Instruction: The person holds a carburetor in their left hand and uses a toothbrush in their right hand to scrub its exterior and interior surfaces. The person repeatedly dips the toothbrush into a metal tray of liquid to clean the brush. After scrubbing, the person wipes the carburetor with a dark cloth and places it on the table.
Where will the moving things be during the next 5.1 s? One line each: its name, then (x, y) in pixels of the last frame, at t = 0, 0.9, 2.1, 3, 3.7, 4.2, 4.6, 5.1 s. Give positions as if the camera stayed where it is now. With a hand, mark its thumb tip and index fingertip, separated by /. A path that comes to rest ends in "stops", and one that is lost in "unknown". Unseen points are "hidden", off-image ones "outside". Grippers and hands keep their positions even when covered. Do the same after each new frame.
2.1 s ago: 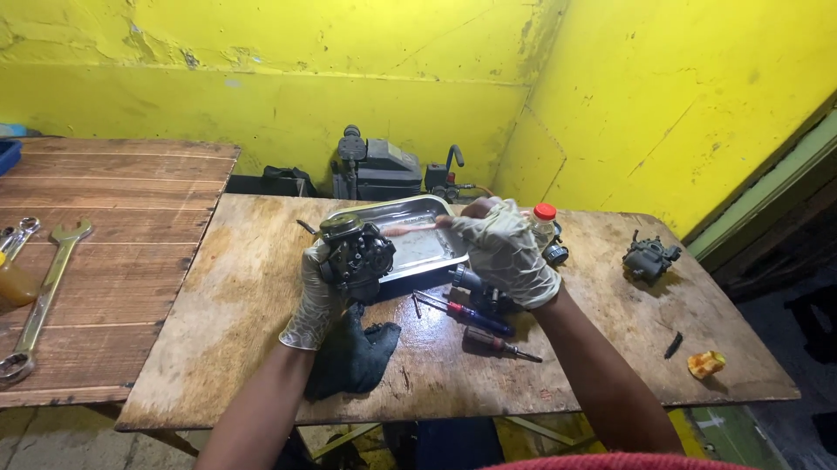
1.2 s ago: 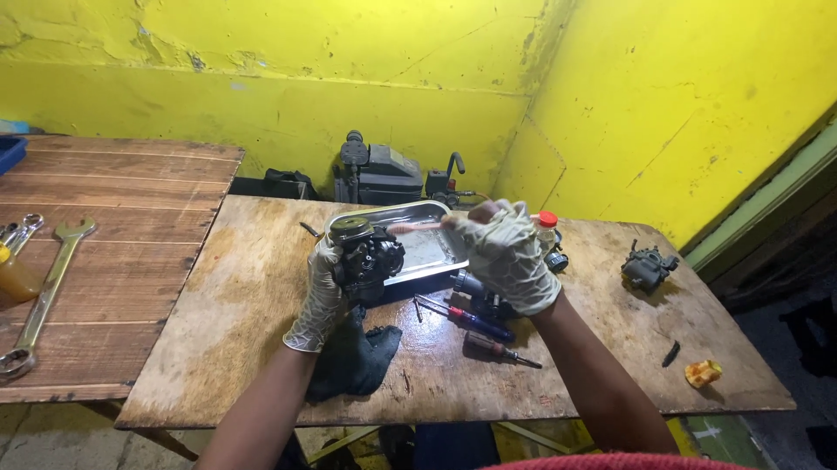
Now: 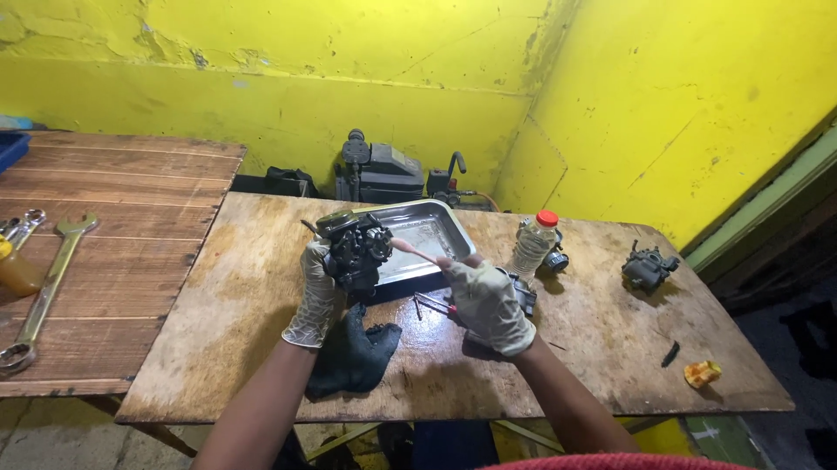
dark metal carburetor with round top cap: (356, 249) (332, 240) (338, 246) (347, 245) (446, 164) (473, 184) (469, 200) (469, 205)
left hand: (348, 233)/(354, 232) (305, 223)/(321, 217) (323, 222)/(337, 224) (304, 226)/(334, 219) (296, 231)/(343, 201) stops
right hand: (451, 276)/(439, 266) (422, 254)/(421, 256) (341, 272)/(351, 262) (341, 273)/(354, 270) (438, 182)/(451, 200) (461, 199)/(478, 200) (454, 211)/(467, 205) (446, 220)/(450, 211)

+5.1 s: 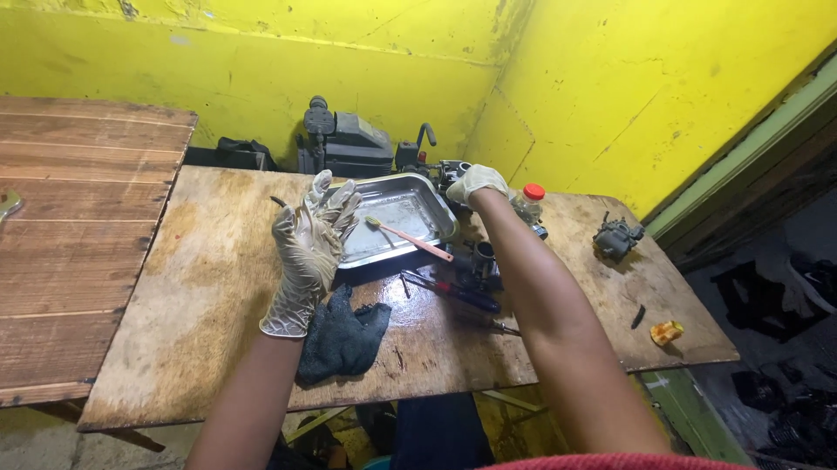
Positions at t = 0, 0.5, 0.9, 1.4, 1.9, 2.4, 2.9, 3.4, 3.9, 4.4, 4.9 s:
pink toothbrush: (411, 239) (403, 234) (389, 232) (379, 242) (391, 243) stops
dark cloth: (343, 337) (343, 337) (343, 337) (343, 337) (343, 337) (343, 337) (343, 337) (343, 337) (321, 323) (324, 345) (375, 175)
left hand: (283, 206)/(325, 171) (274, 201)/(310, 172) (271, 200)/(305, 174) (286, 195)/(312, 176) (294, 214)/(299, 177) (316, 224)/(315, 185) (306, 215)/(305, 184) (286, 211)/(289, 185) (234, 192)/(238, 163) (228, 198)/(230, 166) (246, 199)/(242, 169)
right hand: (430, 194)/(434, 185) (409, 242)/(422, 242) (394, 241)/(399, 238) (415, 250)/(419, 239) (397, 264)/(400, 249) (388, 275)/(383, 249) (387, 273)/(384, 244) (358, 362)/(341, 318) (336, 351)/(349, 321) (321, 360)/(324, 329) (366, 188)/(373, 176)

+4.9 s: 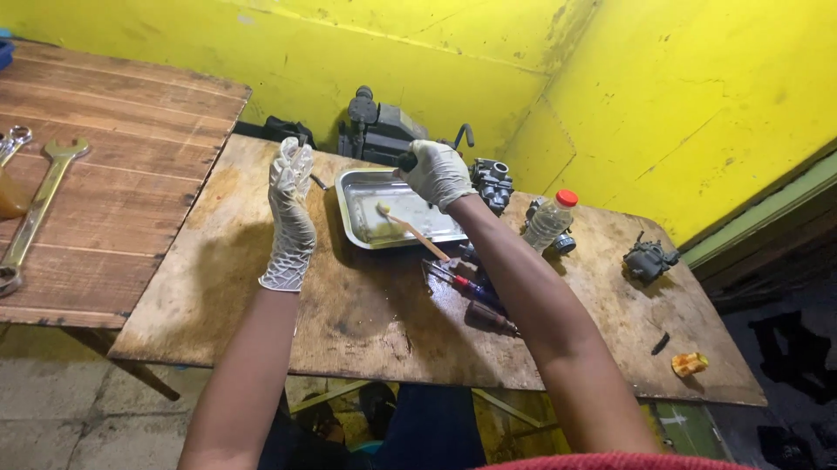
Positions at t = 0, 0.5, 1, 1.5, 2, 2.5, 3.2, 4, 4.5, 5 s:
pink toothbrush: (413, 232) (413, 232) (413, 232) (413, 232) (401, 223) (399, 209) (362, 205) (393, 195) (390, 202) (390, 202)
dark cloth: (408, 162) (416, 163) (440, 161) (339, 291) (353, 293) stops
left hand: (284, 166)/(284, 138) (286, 169)/(283, 141) (295, 163)/(293, 140) (288, 164)/(285, 141) (294, 165)/(295, 143) (300, 163)/(300, 140) (298, 168)/(298, 142) (301, 165)/(303, 141) stops
right hand: (397, 173)/(406, 163) (410, 169)/(416, 171) (409, 163)/(420, 141) (328, 322)/(331, 274) (401, 228)/(414, 229) (398, 215)/(407, 216) (378, 205)/(387, 212) (392, 201)/(399, 201) (389, 219)/(390, 215) (398, 220)/(401, 213)

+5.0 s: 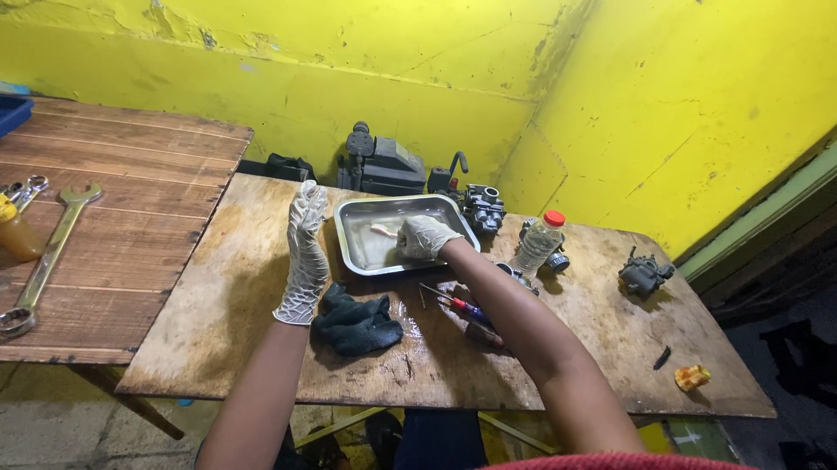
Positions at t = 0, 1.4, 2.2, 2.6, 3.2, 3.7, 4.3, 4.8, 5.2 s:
pink toothbrush: (392, 234) (408, 230) (403, 228) (421, 236) stops
left hand: (308, 208)/(313, 184) (305, 212)/(307, 188) (315, 214)/(311, 186) (316, 212)/(310, 187) (323, 208)/(318, 184) (319, 211)/(315, 187) (325, 209)/(317, 185) stops
right hand: (401, 251)/(403, 245) (420, 236)/(424, 233) (406, 245)/(403, 237) (401, 210)/(395, 206) (401, 204)/(396, 204) (398, 205)/(394, 206) (400, 212)/(399, 209) (408, 208)/(397, 208) (400, 199)/(405, 209)

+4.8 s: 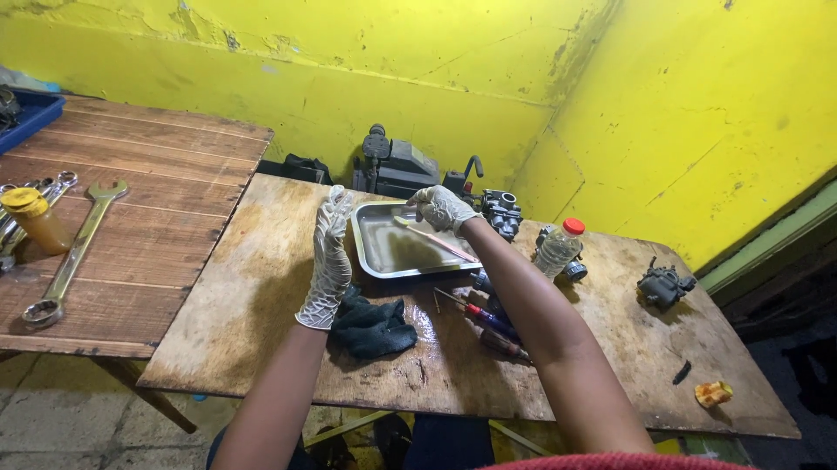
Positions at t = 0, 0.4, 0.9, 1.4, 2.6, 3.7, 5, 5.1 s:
dark cloth: (371, 326) (371, 326) (371, 326) (371, 326) (362, 371) (387, 345) (353, 309) (345, 300)
left hand: (344, 208)/(333, 186) (343, 211)/(331, 187) (343, 213)/(330, 189) (341, 214)/(333, 191) (267, 207)/(283, 178) (266, 200)/(277, 175) stops
right hand: (420, 211)/(409, 211) (412, 203)/(417, 213) (409, 205)/(416, 215) (380, 283)/(382, 278) (388, 390)/(370, 367) (399, 394)/(383, 355) (330, 378)/(336, 323) (321, 366)/(329, 314)

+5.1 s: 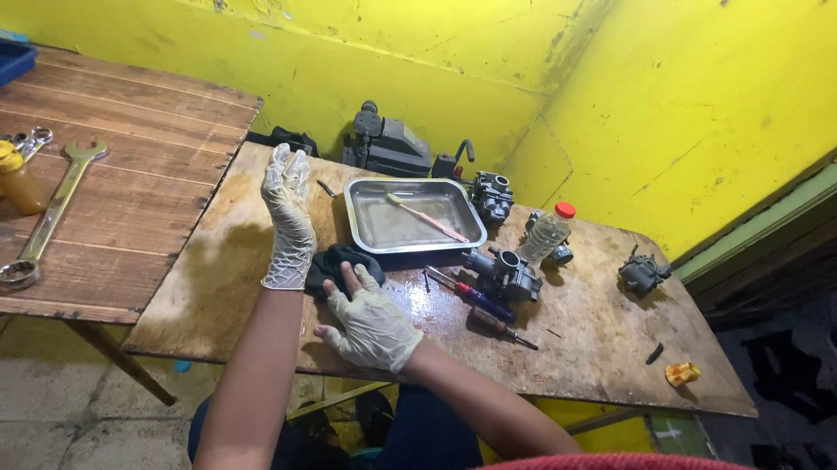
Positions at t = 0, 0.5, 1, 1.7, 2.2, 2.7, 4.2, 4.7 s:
dark cloth: (341, 268) (323, 220) (311, 188) (304, 193) (307, 211) (343, 314) (337, 281) (346, 279)
left hand: (267, 165)/(276, 141) (247, 174)/(255, 153) (211, 182)/(225, 148) (195, 179)/(210, 143) (188, 184)/(203, 145) (188, 186)/(207, 150) (256, 167)/(267, 138) (322, 135)/(326, 111)
right hand: (316, 330)/(324, 281) (286, 262)/(298, 229) (294, 219)/(295, 191) (293, 229)/(292, 219) (295, 240)/(293, 237) (334, 363)/(349, 344) (343, 298)/(345, 288) (343, 313)/(342, 281)

